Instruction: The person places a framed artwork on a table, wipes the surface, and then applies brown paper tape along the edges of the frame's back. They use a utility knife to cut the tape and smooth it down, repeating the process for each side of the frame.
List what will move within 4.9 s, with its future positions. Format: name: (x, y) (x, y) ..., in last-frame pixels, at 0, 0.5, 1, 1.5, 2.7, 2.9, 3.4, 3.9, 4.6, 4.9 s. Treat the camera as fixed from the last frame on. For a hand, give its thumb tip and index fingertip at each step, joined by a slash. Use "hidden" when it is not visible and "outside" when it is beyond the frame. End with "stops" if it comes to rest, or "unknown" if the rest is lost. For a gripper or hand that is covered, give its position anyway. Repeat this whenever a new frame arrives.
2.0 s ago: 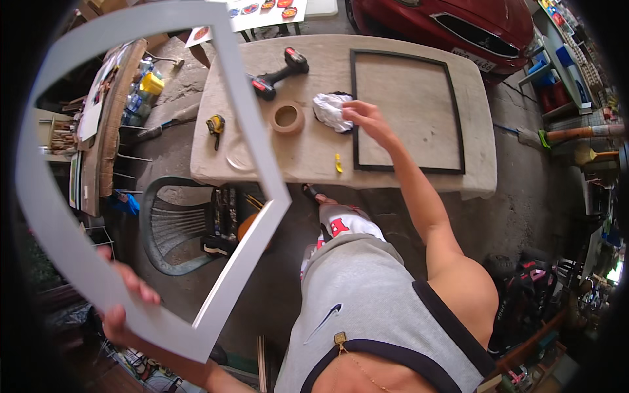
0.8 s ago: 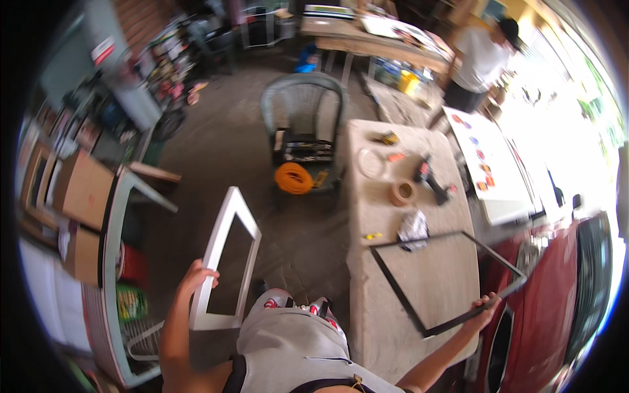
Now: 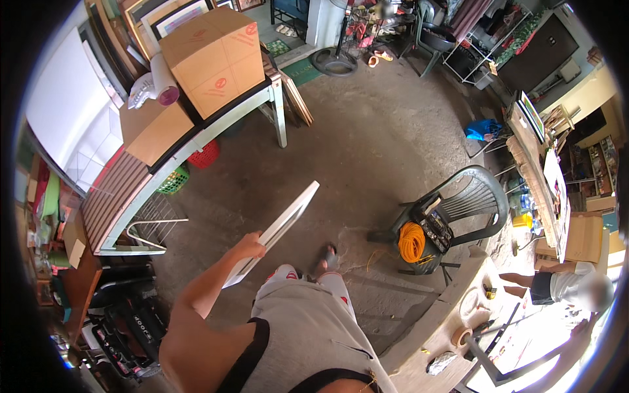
empty white picture frame: (275, 233) (298, 171) (314, 90) (297, 32) outside outside (176, 5) (148, 31) (139, 68) (139, 74)
empty thin black picture frame: (526, 349) (475, 70) outside outside outside outside outside (166, 3) (146, 38) (142, 44)
left hand: (262, 252)/(265, 242) (291, 192)/(289, 185) (321, 104)/(314, 104) (306, 41)/(297, 42) outside outside (179, 2)/(178, 7) (151, 31)/(148, 35) (140, 72)/(138, 74) (140, 77)/(138, 80)
right hand: (567, 263)/(560, 249) (518, 33)/(508, 34) outside outside outside outside outside outside (150, 28)/(151, 24) (147, 34)/(147, 31)

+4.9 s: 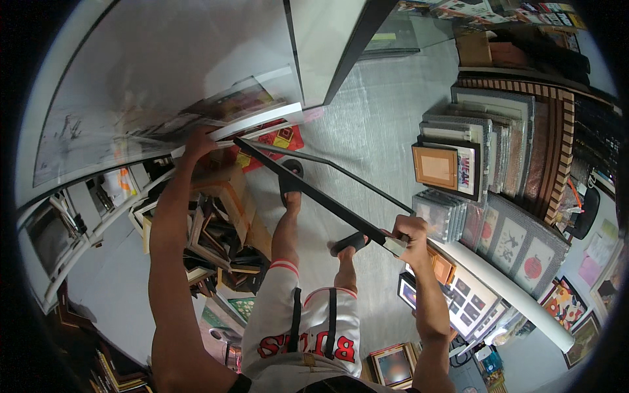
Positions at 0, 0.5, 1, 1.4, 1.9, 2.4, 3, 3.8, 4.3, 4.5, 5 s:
empty thin black picture frame: (324, 195) (292, 195) (244, 154) (232, 143) (240, 137) (242, 134) (246, 136) (246, 136) (246, 136) (246, 136) hidden
left hand: (214, 143)/(217, 129) (186, 153)/(196, 145) (162, 168)/(163, 160) (163, 160)/(161, 153) (172, 150)/(172, 146) (172, 145)/(172, 142) (229, 250)/(233, 251) (266, 338)/(262, 330) (241, 375)/(237, 374) (214, 374)/(212, 374) (196, 367)/(195, 367)
right hand: (377, 233)/(398, 239) (355, 222)/(379, 223) (312, 144)/(318, 141) (296, 118)/(296, 112) (302, 110)/(309, 103) (301, 104)/(312, 97) (386, 232)/(388, 226) (278, 334)/(274, 315) (234, 351)/(233, 343) (209, 345)/(208, 339) (162, 350)/(162, 346)

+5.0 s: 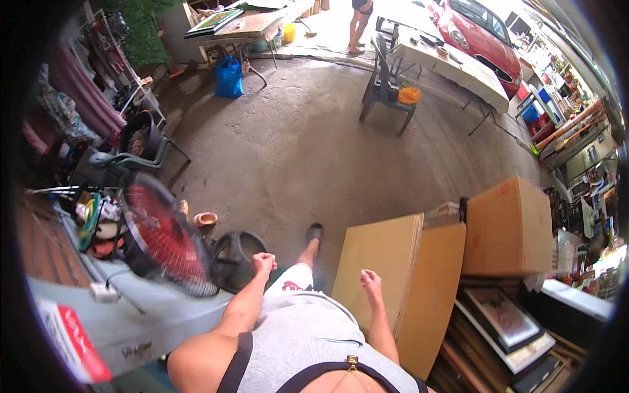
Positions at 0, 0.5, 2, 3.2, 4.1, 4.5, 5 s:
green Spider-Man painting: (216, 20) (216, 20) (216, 20) (221, 19) (253, 23) stops
small cream and black block: hidden hidden (242, 29) (231, 16) (264, 23) (235, 30) (236, 28)
left hand: (271, 256)/(273, 256) (278, 83)/(286, 78) (217, 28)/(216, 31) (207, 30)/(204, 35) (237, 31)/(234, 32) (197, 34)/(192, 35) (200, 38)/(195, 42)
right hand: (362, 271)/(362, 270) (374, 157)/(373, 162) (242, 30)/(246, 31) (229, 19)/(229, 22) (261, 30)/(267, 28) (237, 37)/(241, 31) (229, 30)/(235, 35)

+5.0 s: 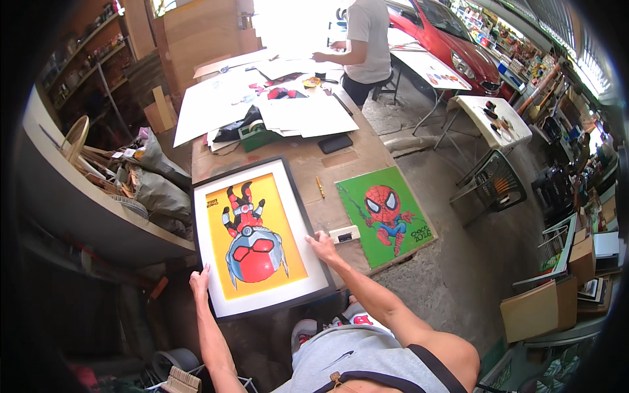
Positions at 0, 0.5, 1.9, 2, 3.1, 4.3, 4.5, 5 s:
framed yellow superhero artwork with wooden backing: (254, 239) (262, 240) (537, 267) (537, 265) (536, 152) (511, 97) (517, 90) (523, 91)
left hand: (206, 266)/(198, 275) (200, 263)/(210, 264) (516, 220)/(514, 225) (518, 216)/(515, 221) (524, 125)/(524, 130) (503, 108)/(501, 114) (489, 110)/(481, 108) (478, 116)/(474, 111)
right hand: (305, 237)/(316, 235) (320, 234)/(326, 236) (535, 321)/(536, 314) (535, 320)/(535, 313) (553, 163)/(547, 161) (520, 90)/(521, 87) (528, 85)/(530, 82) (534, 86)/(537, 83)

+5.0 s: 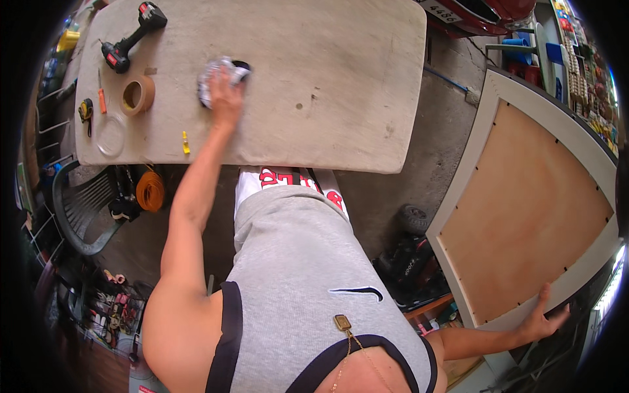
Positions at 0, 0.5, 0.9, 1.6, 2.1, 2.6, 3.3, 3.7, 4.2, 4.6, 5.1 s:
white cloth with dark trim: (223, 82) (388, 158) (282, 109) (282, 109) (282, 109) (282, 103) (240, 88) (374, 153) (187, 11) (412, 105) (325, 5)
small yellow utility knife: (185, 142) (185, 142) (185, 142) (108, 184) hidden hidden hidden hidden hidden hidden hidden
framed yellow superhero artwork with wooden backing: (524, 208) (513, 201) (510, 205) (472, 217) (458, 246) (462, 267) (474, 266) (484, 259) (470, 257) (481, 260) (484, 265)
left hand: (242, 84)/(228, 68) (376, 160)/(380, 146) (259, 102)/(246, 90) (114, 176)/(109, 176) (111, 183)/(113, 188) (268, 130)/(265, 97) (241, 114)/(231, 111) (365, 171)/(362, 161) (199, 9)/(184, 13) (400, 113)/(401, 112) (331, 30)/(328, 28)
right hand: (550, 284)/(562, 293) (540, 259)/(555, 264) (533, 263)/(552, 273) (511, 350)/(564, 340) (488, 376)/(530, 380) (455, 372)/(480, 381) (479, 329)/(497, 336) (485, 325)/(500, 334) (483, 318)/(501, 324) (487, 328)/(507, 338) (489, 342)/(507, 352)

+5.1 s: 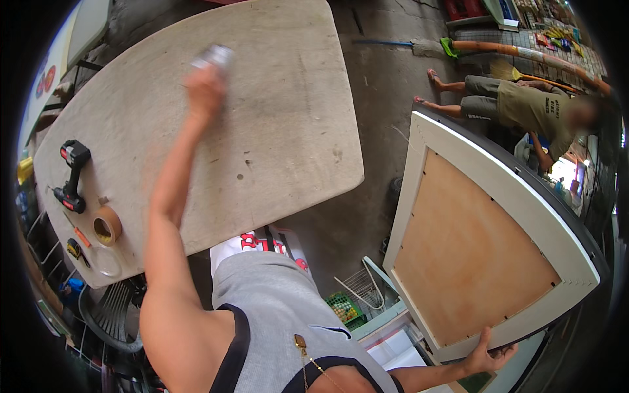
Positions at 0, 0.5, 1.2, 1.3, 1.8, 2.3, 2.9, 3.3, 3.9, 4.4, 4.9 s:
white cloth with dark trim: (214, 61) (188, 135) (135, 213) (137, 203) stops
framed yellow superhero artwork with wooden backing: (477, 246) (465, 236) (472, 227) (462, 234) (433, 206) (235, 112) (225, 120) (221, 112) (221, 112) (221, 112) (228, 113)
left hand: (233, 83)/(229, 83) (190, 162)/(186, 154) (146, 223)/(133, 216) (154, 204)/(133, 193) (307, 210)/(300, 181) (170, 130)/(162, 136) (166, 108)/(143, 104) (168, 62)/(162, 61) (157, 54)/(154, 50) (115, 57)/(106, 56) (206, 196)/(182, 198)
right hand: (490, 330)/(511, 334) (489, 306)/(509, 307) (501, 288)/(525, 291) (499, 295)/(525, 297) (532, 270)/(558, 255) (313, 77)/(326, 72) (250, 61)/(261, 41) (174, 50)/(173, 44) (163, 40)/(167, 40) outside (319, 120)/(336, 111)

